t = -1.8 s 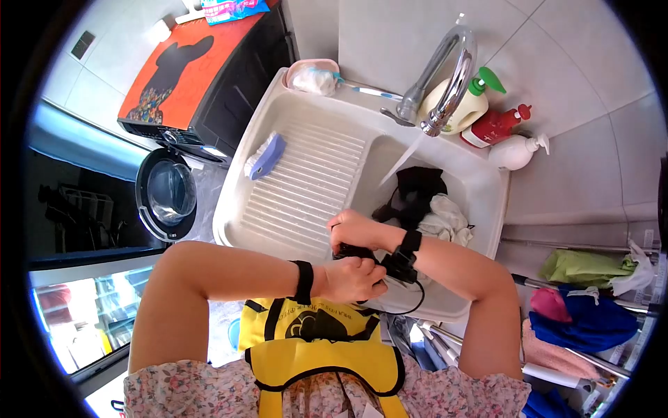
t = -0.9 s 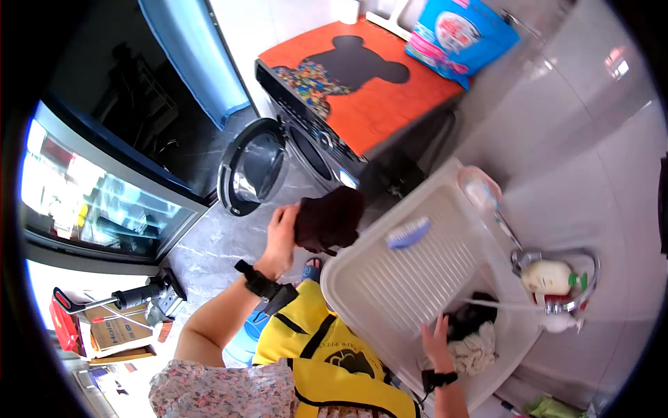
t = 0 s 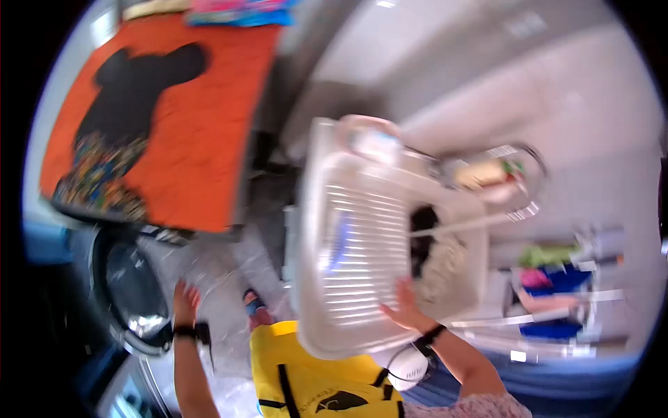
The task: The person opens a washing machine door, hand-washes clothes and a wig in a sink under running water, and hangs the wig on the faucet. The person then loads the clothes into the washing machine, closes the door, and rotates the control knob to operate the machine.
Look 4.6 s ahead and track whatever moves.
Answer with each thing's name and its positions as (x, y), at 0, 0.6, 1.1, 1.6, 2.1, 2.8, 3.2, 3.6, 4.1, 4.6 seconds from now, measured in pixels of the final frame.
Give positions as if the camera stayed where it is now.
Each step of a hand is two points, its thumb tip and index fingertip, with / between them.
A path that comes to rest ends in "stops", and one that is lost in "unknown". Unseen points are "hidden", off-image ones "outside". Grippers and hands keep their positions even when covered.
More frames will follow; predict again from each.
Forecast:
black garment: (422, 235) (422, 235) (414, 235) (413, 237) (445, 267) (441, 287) (454, 273) (447, 241) (403, 254) (410, 248)
left hand: (178, 283)/(184, 280) (283, 336)/(284, 337) (418, 307)/(415, 310) (436, 290)/(432, 291) (450, 261)/(445, 265) (453, 283)/(442, 289) (455, 277)/(448, 274) (457, 278)/(452, 273) (426, 297)/(417, 292) (421, 295)/(408, 291)
right hand: (381, 309)/(400, 280) (443, 283)/(442, 274) (405, 268)/(406, 243) (413, 260)/(410, 245) (465, 272)/(455, 257) (456, 275)/(445, 280) (478, 262)/(472, 255) (453, 260)/(446, 254) (410, 291)/(400, 273) (403, 291)/(399, 267)

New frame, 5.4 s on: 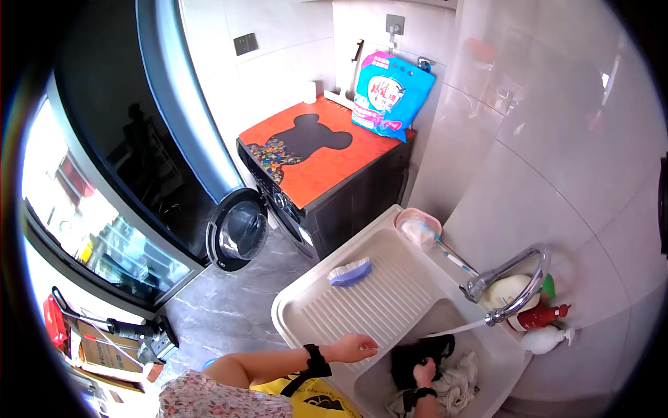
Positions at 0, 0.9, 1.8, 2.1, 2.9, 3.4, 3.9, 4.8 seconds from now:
black garment: (420, 357) (447, 342) (431, 343) (435, 329) (440, 331) (396, 364) (416, 334) (459, 268)
left hand: (377, 352)/(375, 347) (454, 324)/(455, 334) (451, 324)/(451, 330) (445, 316)/(436, 316) (449, 339)/(434, 343) (410, 359)/(403, 361) (391, 303)/(405, 306) (460, 264)/(488, 243)
right hand: (417, 364)/(422, 358) (470, 350)/(466, 349) (461, 331)/(449, 324) (461, 331)/(458, 324) (447, 334)/(431, 329) (416, 348)/(401, 344) (423, 375)/(433, 357) (472, 324)/(475, 307)

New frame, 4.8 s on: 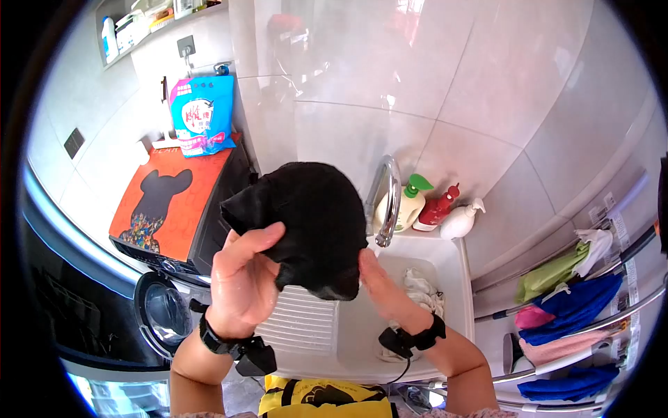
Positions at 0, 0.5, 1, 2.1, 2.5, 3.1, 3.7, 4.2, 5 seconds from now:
black garment: (306, 225) (412, 195) (382, 181) (377, 179) (380, 184) stops
off-white garment with black drawstring: (422, 298) (422, 298) (422, 298) (422, 298) (422, 298) (422, 298) (391, 304) (392, 304) (423, 285)
left hand: (271, 228)/(288, 197) (378, 176)/(369, 137) (344, 193)/(352, 191) (360, 194)/(355, 193) (360, 194)/(364, 196) (325, 228)/(333, 232) (323, 304)/(324, 305) (357, 326)/(357, 324) (377, 331)/(369, 320)
right hand: (355, 258)/(357, 242) (463, 240)/(463, 201) (409, 197)/(411, 180) (405, 174)/(409, 164) (409, 181)/(406, 172) (412, 236)/(414, 233) (371, 317)/(374, 313) (401, 323)/(397, 318) (465, 267)/(467, 242)

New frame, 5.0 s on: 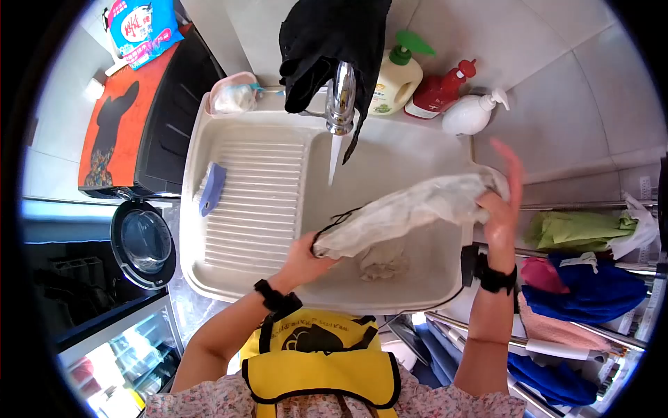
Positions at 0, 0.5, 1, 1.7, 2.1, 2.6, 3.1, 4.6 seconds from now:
off-white garment with black drawstring: (402, 214) (336, 220) (342, 217) (364, 210) (369, 214) (371, 210) (367, 220) (265, 228)
chrome faucet lever handle: hidden hidden hidden hidden hidden hidden (299, 122) (320, 105)
left hand: (341, 256)/(333, 238) (287, 272)/(290, 249) (320, 296)/(328, 272) (315, 218)/(316, 212) (303, 125)/(308, 127) (312, 126)/(309, 119) (303, 115)/(307, 115) (241, 263)/(256, 253)
right hand: (479, 190)/(487, 149) (359, 229)/(350, 252) (398, 175)/(390, 157) (372, 253)/(382, 229) (355, 241)/(363, 219) (345, 247)/(354, 222) (344, 256)/(351, 233) (310, 221)/(320, 190)

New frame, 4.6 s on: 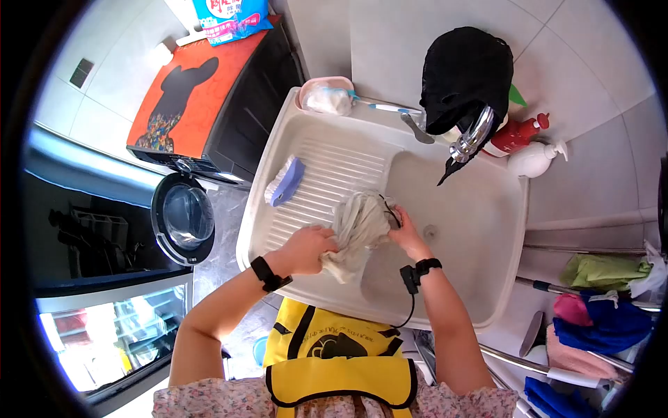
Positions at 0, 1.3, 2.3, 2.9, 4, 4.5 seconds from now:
off-white garment with black drawstring: (357, 230) (343, 226) (324, 218) (320, 218) (330, 239) (333, 226)
left hand: (317, 259)/(334, 253) (309, 238)/(298, 209) (324, 246)/(327, 224) (321, 223)/(329, 194) (327, 259)/(334, 234) (335, 236)/(334, 213)
right hand: (381, 232)/(393, 205) (381, 215)/(397, 205) (330, 257)/(333, 238) (333, 223)/(333, 208) (336, 256)/(337, 230) (340, 234)/(341, 216)

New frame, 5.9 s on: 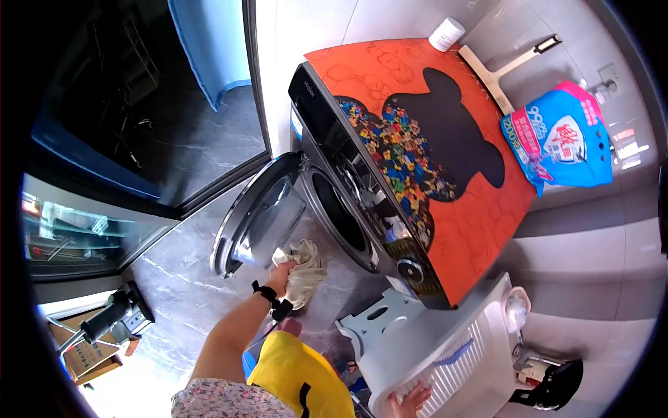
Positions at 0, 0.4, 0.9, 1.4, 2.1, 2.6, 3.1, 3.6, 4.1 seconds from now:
round washing machine door: (259, 215) (259, 215) (260, 217) (318, 224) (344, 235) (345, 222) (345, 229) stops
left hand: (294, 263)/(298, 266) (346, 216)/(350, 215) (218, 279)/(215, 265) (312, 286)/(310, 277) (353, 248)/(363, 268) (359, 247)/(365, 264) (419, 275)/(401, 280) (426, 287)/(401, 272) (430, 289)/(406, 271)
right hand: (388, 395)/(418, 385) (387, 403)/(422, 388) (388, 398)/(426, 384) (397, 392)/(428, 379) (422, 367)/(441, 376) stops

